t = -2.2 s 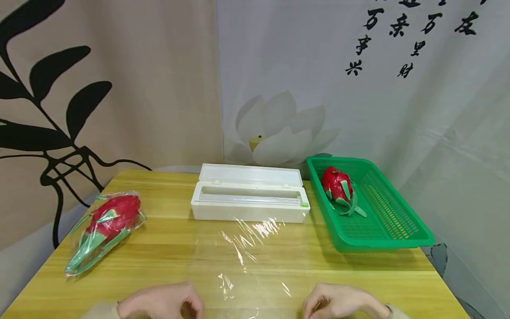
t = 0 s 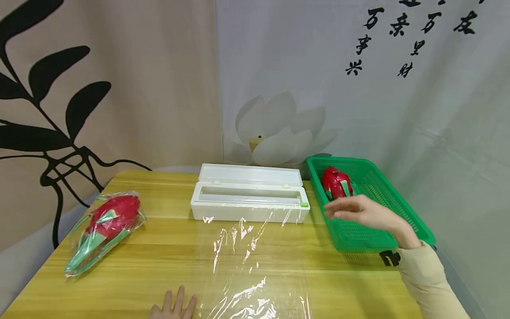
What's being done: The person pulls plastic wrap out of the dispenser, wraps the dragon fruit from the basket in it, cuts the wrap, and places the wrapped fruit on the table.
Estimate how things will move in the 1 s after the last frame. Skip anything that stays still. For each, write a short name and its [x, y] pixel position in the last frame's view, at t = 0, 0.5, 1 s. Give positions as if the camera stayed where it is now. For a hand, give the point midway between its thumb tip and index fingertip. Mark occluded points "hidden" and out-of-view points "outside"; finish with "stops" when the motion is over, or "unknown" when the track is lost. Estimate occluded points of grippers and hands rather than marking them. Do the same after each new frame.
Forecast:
right hand: [325, 211] [336, 171] [331, 179]

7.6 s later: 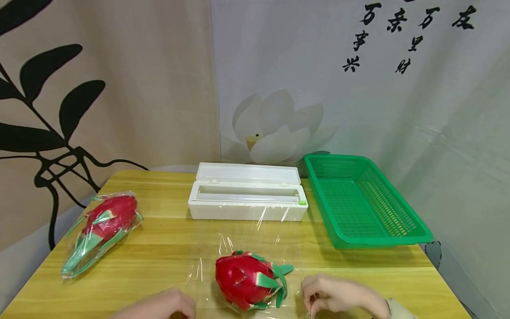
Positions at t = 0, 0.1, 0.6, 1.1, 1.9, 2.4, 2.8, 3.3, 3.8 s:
red dragon fruit: [246, 280] [246, 280] [246, 280] [248, 279] [243, 263] [244, 255] [245, 247] [247, 236] [248, 235]
clear plastic wrap sheet: [248, 263] [248, 263] [248, 259] [249, 258] [246, 250] [246, 245] [247, 241] [247, 232] [248, 233]
left hand: outside outside [207, 275] [215, 266] [216, 259] [219, 254] [221, 251] [224, 239] [223, 238]
right hand: [304, 313] [303, 305] [287, 272] [278, 269] [267, 263] [263, 259] [263, 255] [262, 239] [266, 240]

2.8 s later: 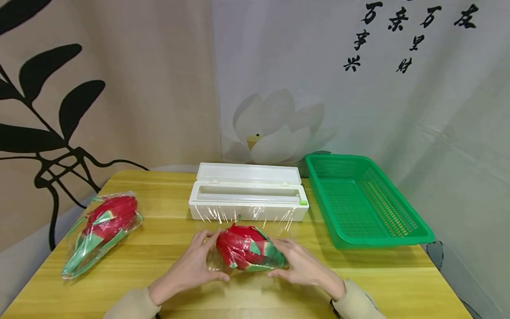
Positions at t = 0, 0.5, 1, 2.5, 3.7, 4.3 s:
red dragon fruit: [245, 247] [248, 236] [248, 236] stops
clear plastic wrap sheet: [248, 241] [248, 232] [249, 233] [254, 233] stops
left hand: [222, 251] [224, 240] [224, 238] [235, 218] [297, 202] [297, 203]
right hand: [263, 255] [263, 240] [267, 240] [291, 204] stops

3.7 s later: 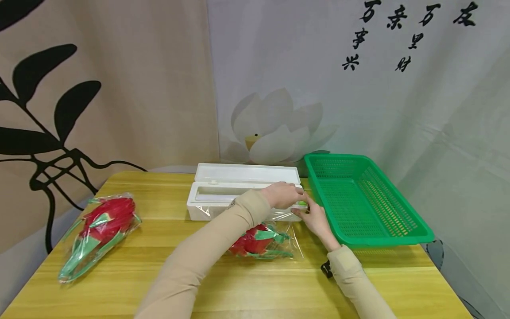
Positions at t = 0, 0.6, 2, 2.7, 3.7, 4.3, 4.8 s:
small green cutter slider: [301, 203] [301, 203] [265, 199] [250, 200] hidden hidden hidden
left hand: [296, 202] [297, 204] [262, 201] [247, 204] [193, 202] [197, 203] [201, 213]
right hand: [293, 201] [291, 204] [293, 199] [294, 198] [293, 199] [288, 202] [287, 213]

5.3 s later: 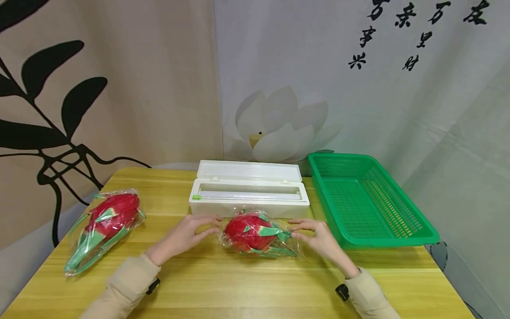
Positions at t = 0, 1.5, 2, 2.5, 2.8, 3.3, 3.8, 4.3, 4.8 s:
left hand: [215, 228] [219, 229] [221, 238] [219, 229] [219, 228] [225, 228] [225, 231] [221, 232] [227, 229]

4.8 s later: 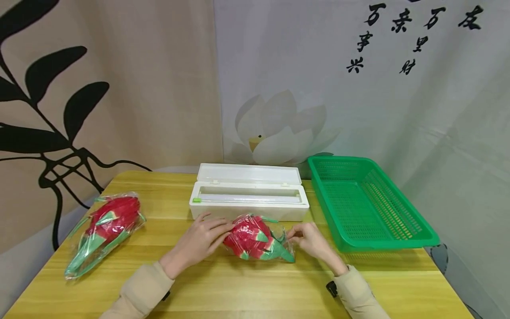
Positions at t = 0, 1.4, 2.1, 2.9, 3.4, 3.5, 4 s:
left hand: [227, 231] [222, 227] [216, 229] [229, 233] [229, 228] [229, 228] unknown

